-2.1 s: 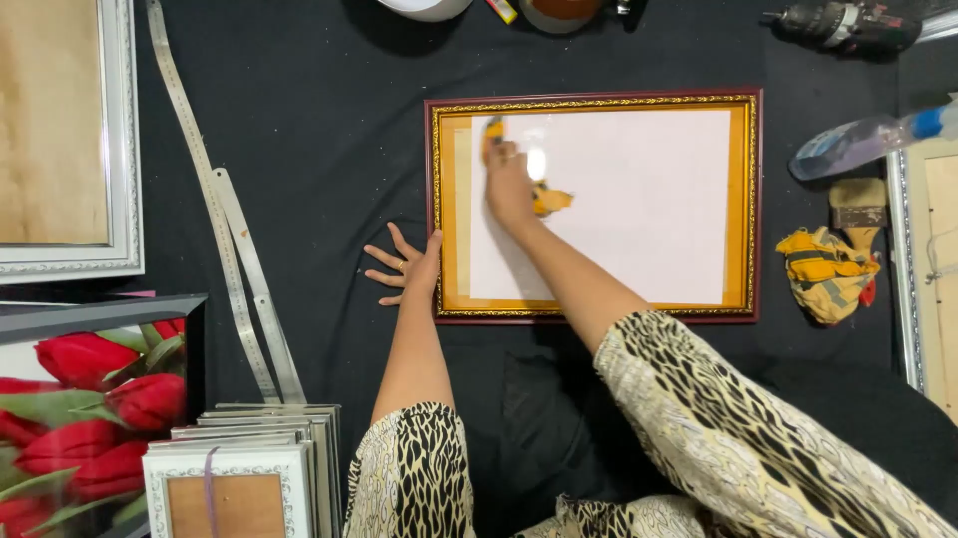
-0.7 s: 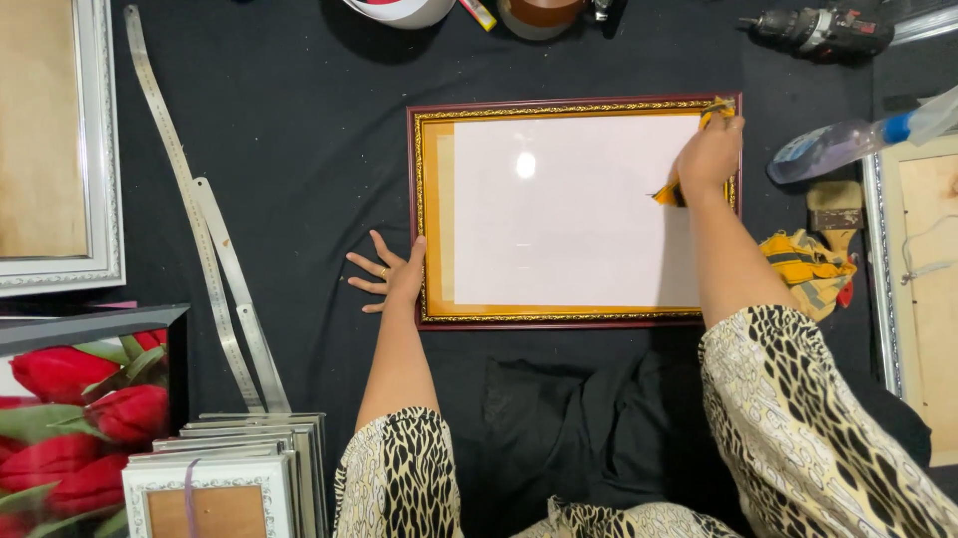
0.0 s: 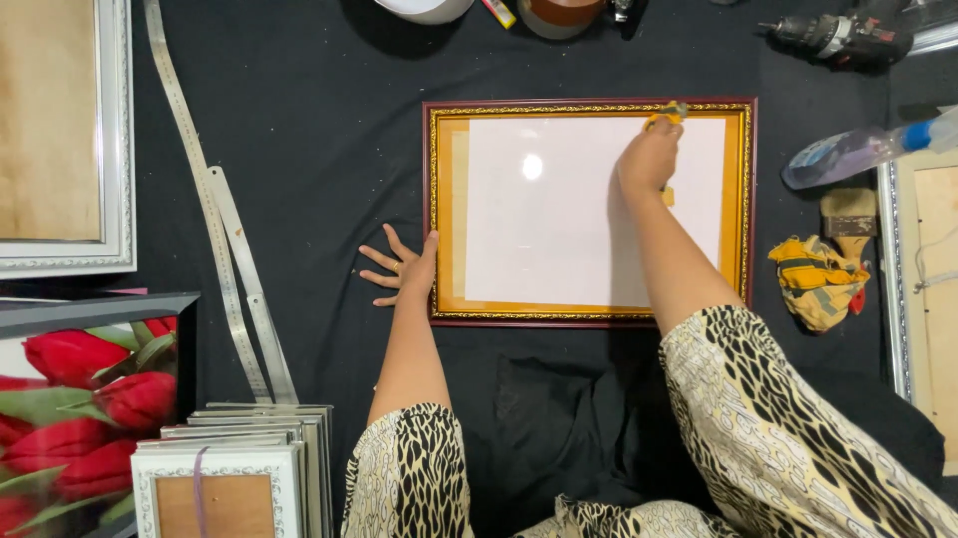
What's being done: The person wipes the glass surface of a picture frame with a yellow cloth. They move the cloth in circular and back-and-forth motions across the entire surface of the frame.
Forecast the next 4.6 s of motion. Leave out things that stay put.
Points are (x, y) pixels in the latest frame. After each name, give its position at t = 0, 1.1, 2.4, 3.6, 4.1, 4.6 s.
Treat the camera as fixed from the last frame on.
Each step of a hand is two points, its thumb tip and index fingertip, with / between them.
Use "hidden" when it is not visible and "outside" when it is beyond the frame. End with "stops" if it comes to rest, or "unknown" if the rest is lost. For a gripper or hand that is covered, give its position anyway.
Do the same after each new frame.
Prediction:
yellow cloth with dark stripes: (666, 131) (486, 154) (699, 152) (520, 118) (462, 122) (460, 120)
right hand: (647, 137)/(658, 122) (455, 141)/(443, 127) (726, 140)/(738, 120) (511, 149)/(516, 123) (479, 145)/(462, 124) (464, 143)/(452, 127)

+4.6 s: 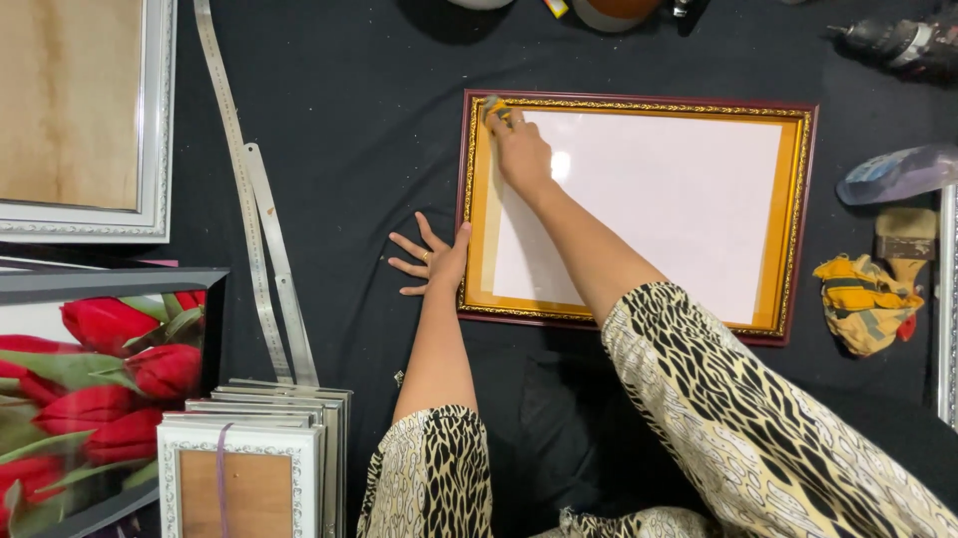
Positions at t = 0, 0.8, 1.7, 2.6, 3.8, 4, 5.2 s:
yellow cloth with dark stripes: (500, 114) (677, 140) (752, 214) (754, 181) (764, 140) (773, 157) (735, 283)
right hand: (502, 138)/(491, 120) (680, 148)/(681, 128) (755, 219)/(775, 200) (762, 169)/(780, 154) (757, 145)/(776, 128) (754, 170)/(783, 157) (749, 287)/(760, 290)

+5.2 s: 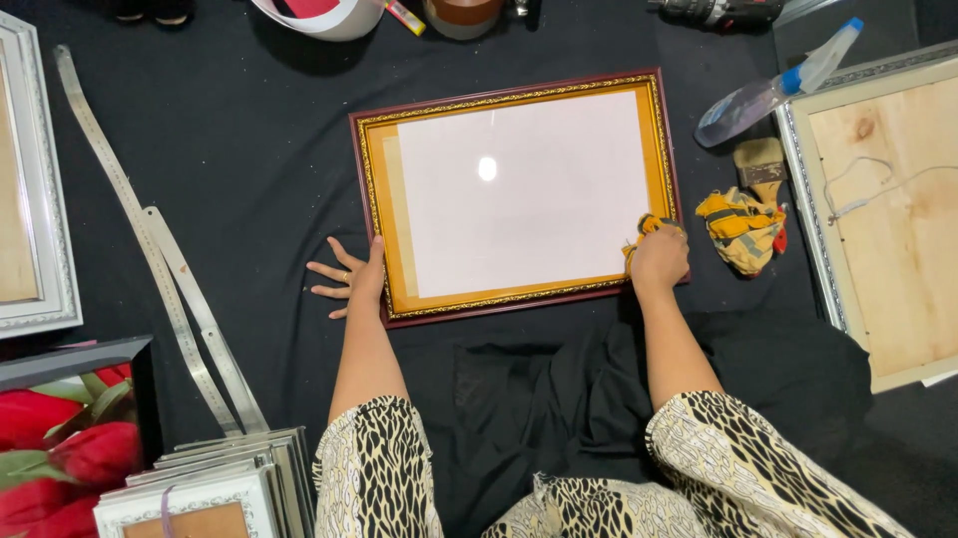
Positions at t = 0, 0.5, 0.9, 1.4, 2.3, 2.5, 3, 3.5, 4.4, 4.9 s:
yellow cloth with dark stripes: (645, 235) (637, 152) (633, 96) (648, 180) (481, 282) (561, 275) (563, 258) (408, 285) (459, 285) (619, 242)
right hand: (657, 234)/(667, 236) (649, 148)/(649, 153) (639, 107)/(641, 89) (655, 198)/(660, 182) (487, 292)/(490, 281) (565, 284)/(572, 267) (559, 271)/(562, 266) (415, 305)/(410, 301) (470, 300)/(459, 295) (604, 260)/(620, 247)

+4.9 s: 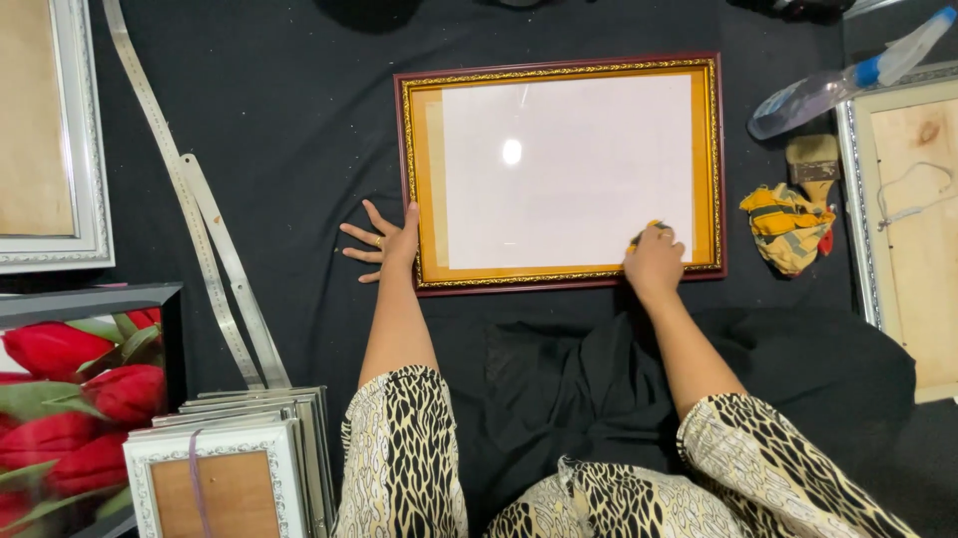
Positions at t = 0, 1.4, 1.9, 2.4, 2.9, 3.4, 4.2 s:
yellow cloth with dark stripes: (651, 233) (610, 188) (455, 195) (577, 163) (533, 183) (608, 179) (507, 207)
right hand: (634, 250)/(652, 238) (601, 219)/(608, 192) (464, 239)/(452, 196) (547, 185)/(550, 173) (548, 217)/(535, 190) (583, 204)/(597, 175) (524, 208)/(520, 184)

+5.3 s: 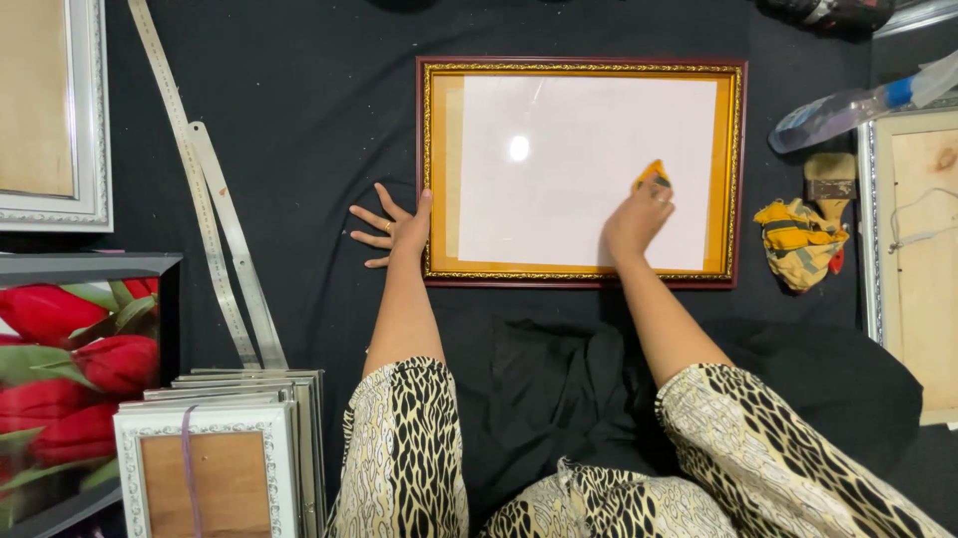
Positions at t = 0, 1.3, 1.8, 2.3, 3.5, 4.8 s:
yellow cloth with dark stripes: (653, 178) (499, 154) (631, 120) (499, 127) (578, 129) (668, 102)
right hand: (643, 196)/(654, 173) (497, 177)/(492, 154) (632, 135)/(630, 122) (494, 148)/(493, 139) (576, 151)/(572, 132) (657, 117)/(666, 97)

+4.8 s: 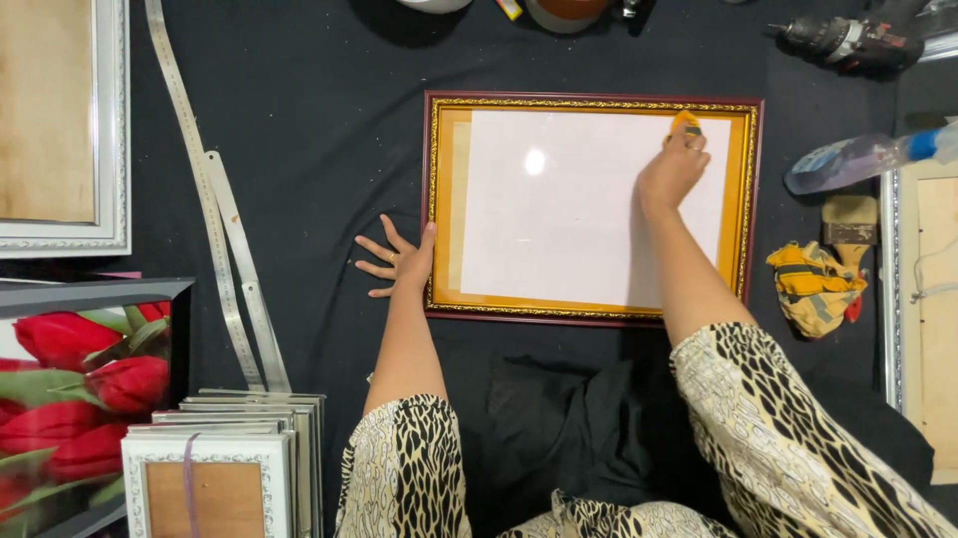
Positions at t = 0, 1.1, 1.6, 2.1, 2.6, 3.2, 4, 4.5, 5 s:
yellow cloth with dark stripes: (684, 129) (466, 282) (521, 132) (504, 249) (554, 162) (584, 158) (581, 249) (652, 139) (611, 240)
right hand: (672, 143)/(683, 123) (472, 298)/(457, 295) (526, 152)/(511, 135) (518, 263)/(501, 256) (560, 180)/(543, 166) (593, 171)/(580, 158) (596, 260)/(574, 252) (653, 165)/(643, 147) (630, 252)/(616, 237)

